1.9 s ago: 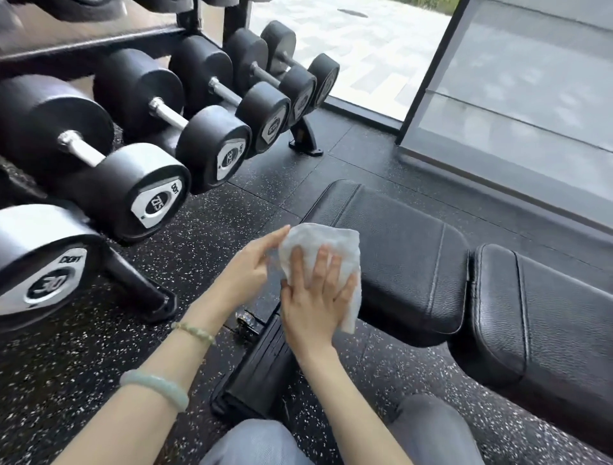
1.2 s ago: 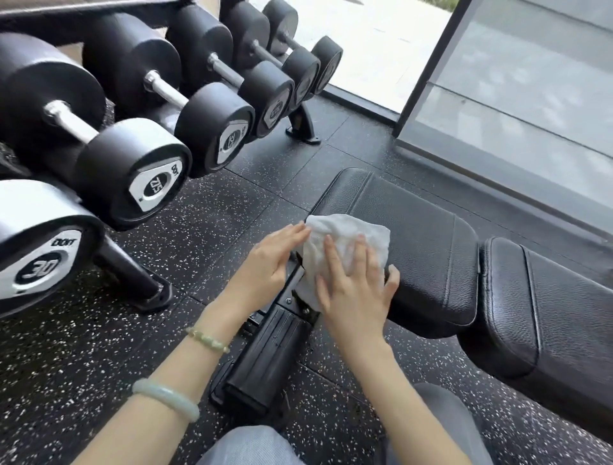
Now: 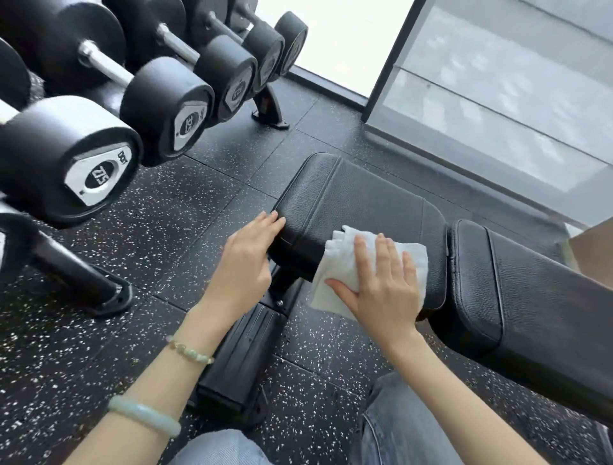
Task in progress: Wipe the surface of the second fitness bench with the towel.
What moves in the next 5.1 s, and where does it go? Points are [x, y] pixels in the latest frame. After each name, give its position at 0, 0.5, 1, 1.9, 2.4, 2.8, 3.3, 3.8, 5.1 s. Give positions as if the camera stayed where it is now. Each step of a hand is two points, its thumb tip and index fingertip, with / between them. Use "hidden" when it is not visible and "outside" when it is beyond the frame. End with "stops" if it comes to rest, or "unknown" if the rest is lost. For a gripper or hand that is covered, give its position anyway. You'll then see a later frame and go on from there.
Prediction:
white towel: [370, 270] [390, 280] [371, 262] [405, 285] [513, 318] [494, 336] [527, 351] outside outside
left hand: [257, 254]/[280, 216] [287, 256]/[297, 221] [287, 258]/[297, 223] [361, 273]/[366, 244] [391, 279]/[397, 252] [438, 331]/[446, 300] [470, 338]/[477, 307] [510, 380]/[518, 333] outside
right hand: [332, 269]/[366, 235] [351, 279]/[382, 240] [346, 246]/[352, 213] [376, 296]/[390, 258] [501, 322]/[521, 296] [465, 337]/[490, 306] [490, 347]/[521, 316] [578, 387]/outside outside

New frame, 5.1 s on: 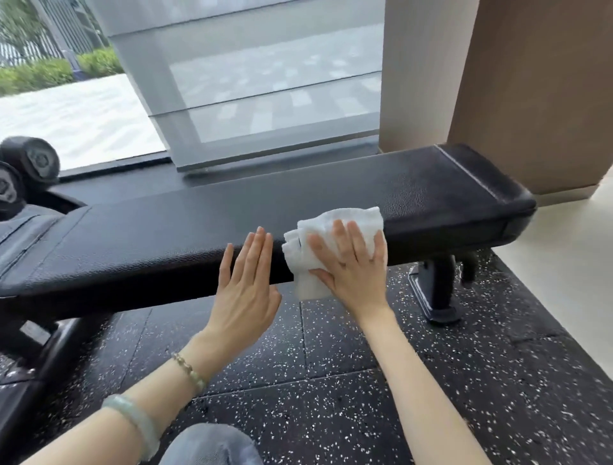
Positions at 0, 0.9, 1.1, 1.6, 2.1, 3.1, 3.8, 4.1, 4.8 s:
white towel: [334, 249] [395, 242] [415, 238] [448, 229] [480, 217] [497, 193] [501, 192] [495, 182] [497, 181]
left hand: [270, 284]/[264, 238] [318, 292]/[304, 235] [325, 288]/[313, 232] [384, 252]/[390, 215] [382, 261]/[399, 209] [444, 180]/[450, 170] [442, 192]/[433, 193] [425, 163]/[417, 154] [459, 165]/[451, 158]
right hand: [313, 260]/[321, 225] [370, 249]/[387, 215] [391, 243]/[410, 209] [413, 223]/[458, 218] [463, 201]/[507, 192] [493, 175]/[532, 164] [478, 183]/[542, 186] [480, 171]/[517, 177] [481, 164]/[502, 177]

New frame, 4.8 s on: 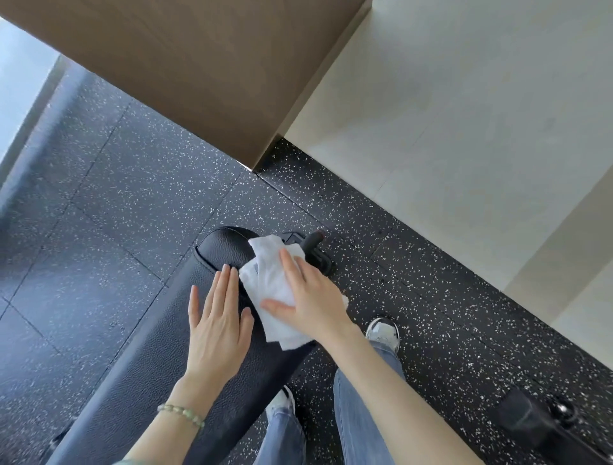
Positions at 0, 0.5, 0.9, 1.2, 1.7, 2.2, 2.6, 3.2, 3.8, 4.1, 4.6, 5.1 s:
white towel: [285, 291] [287, 283] [267, 265] [272, 268] [235, 247] [239, 251] [282, 279] [260, 276] [214, 249] [195, 252] [183, 276] [181, 274]
left hand: [244, 308]/[230, 272] [253, 300]/[237, 267] [249, 302]/[241, 266] [230, 298]/[234, 265] [209, 267]/[204, 246] [209, 273]/[207, 250] [223, 283]/[213, 255] [204, 286]/[203, 255] [159, 314]/[171, 298] [144, 334]/[157, 318] [139, 351]/[148, 333] [138, 355]/[145, 340]
right hand: [262, 298]/[286, 248] [267, 283]/[285, 246] [248, 258]/[261, 229] [259, 262]/[264, 236] [224, 237]/[226, 217] [228, 244]/[230, 217] [265, 278]/[271, 242] [252, 275]/[257, 236] [183, 245]/[206, 243] [162, 247]/[198, 255] [151, 283]/[180, 282] [148, 285]/[182, 282]

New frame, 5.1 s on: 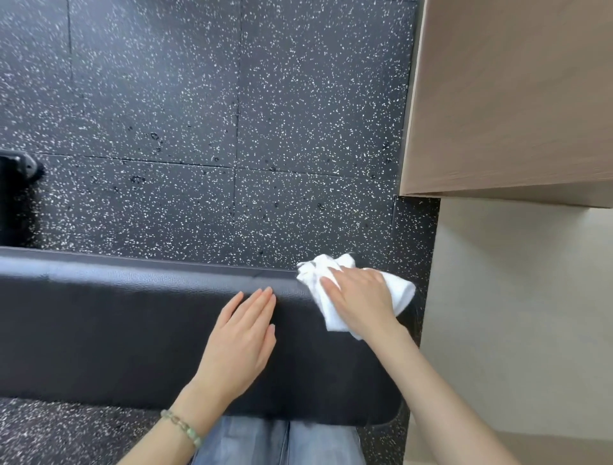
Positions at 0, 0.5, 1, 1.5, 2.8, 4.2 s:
white towel: [351, 293] [270, 285] [332, 292] [331, 337] [374, 355] [172, 281]
left hand: [270, 322]/[269, 298] [214, 316]/[210, 289] [205, 318]/[202, 290] [205, 330]/[209, 294] [209, 327]/[213, 292] [66, 306]/[70, 280]
right hand: [326, 276]/[329, 280] [244, 268]/[251, 268] [310, 268]/[315, 282] [308, 342]/[320, 311] [363, 356]/[384, 332] [145, 264]/[158, 258]

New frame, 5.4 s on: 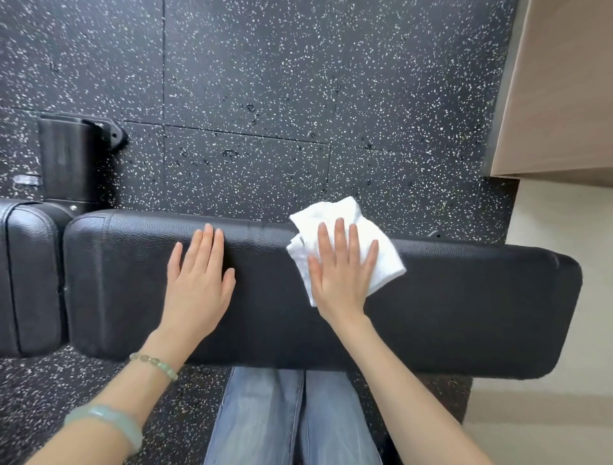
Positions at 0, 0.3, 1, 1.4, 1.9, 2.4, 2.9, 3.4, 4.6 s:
white towel: [343, 251] [326, 322] [252, 233] [311, 236] [291, 237] [165, 224] [256, 231] [249, 229] [102, 220]
left hand: [226, 268]/[212, 236] [223, 268]/[214, 232] [198, 269]/[197, 235] [165, 258]/[168, 232] [141, 244]/[146, 223] [103, 247]/[106, 225] [108, 250]/[111, 228] [99, 252]/[110, 231] outside
right hand: [315, 254]/[325, 226] [298, 337]/[307, 305] [223, 214]/[233, 217] [295, 214]/[294, 235] [271, 225]/[278, 237] [143, 203]/[155, 207] [235, 209]/[242, 227] [231, 216]/[238, 228] [61, 235]/[88, 223]

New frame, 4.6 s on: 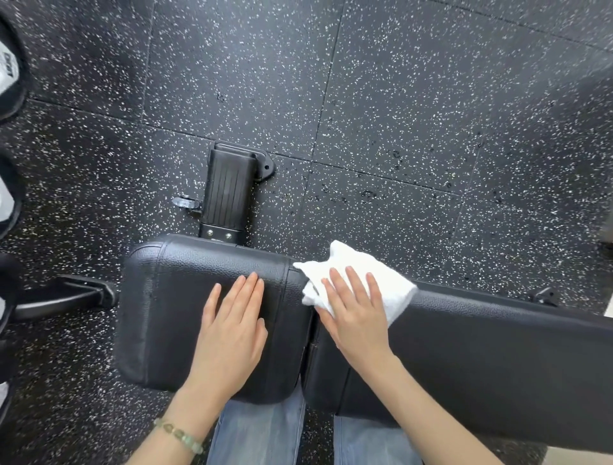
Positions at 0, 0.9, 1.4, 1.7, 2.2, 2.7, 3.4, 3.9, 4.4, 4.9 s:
white towel: [356, 285] [240, 253] [204, 249] [207, 253] [148, 252] [122, 290] [129, 344] [223, 338] [232, 315] [327, 359]
left hand: [257, 317]/[255, 285] [191, 305]/[176, 274] [181, 313]/[166, 281] [167, 330]/[151, 303] [161, 372]/[149, 347] [173, 395]/[160, 370] [208, 403]/[189, 382] [241, 408]/[217, 387] [260, 419]/[235, 395] [287, 425]/[262, 398]
right hand: [323, 296]/[331, 282] [197, 249]/[205, 235] [162, 243]/[175, 229] [167, 259]/[192, 241] [108, 262]/[144, 256] [102, 333]/[138, 316] [142, 383]/[123, 362] [235, 375]/[217, 351] [239, 346]/[215, 317] [344, 391]/[319, 369]

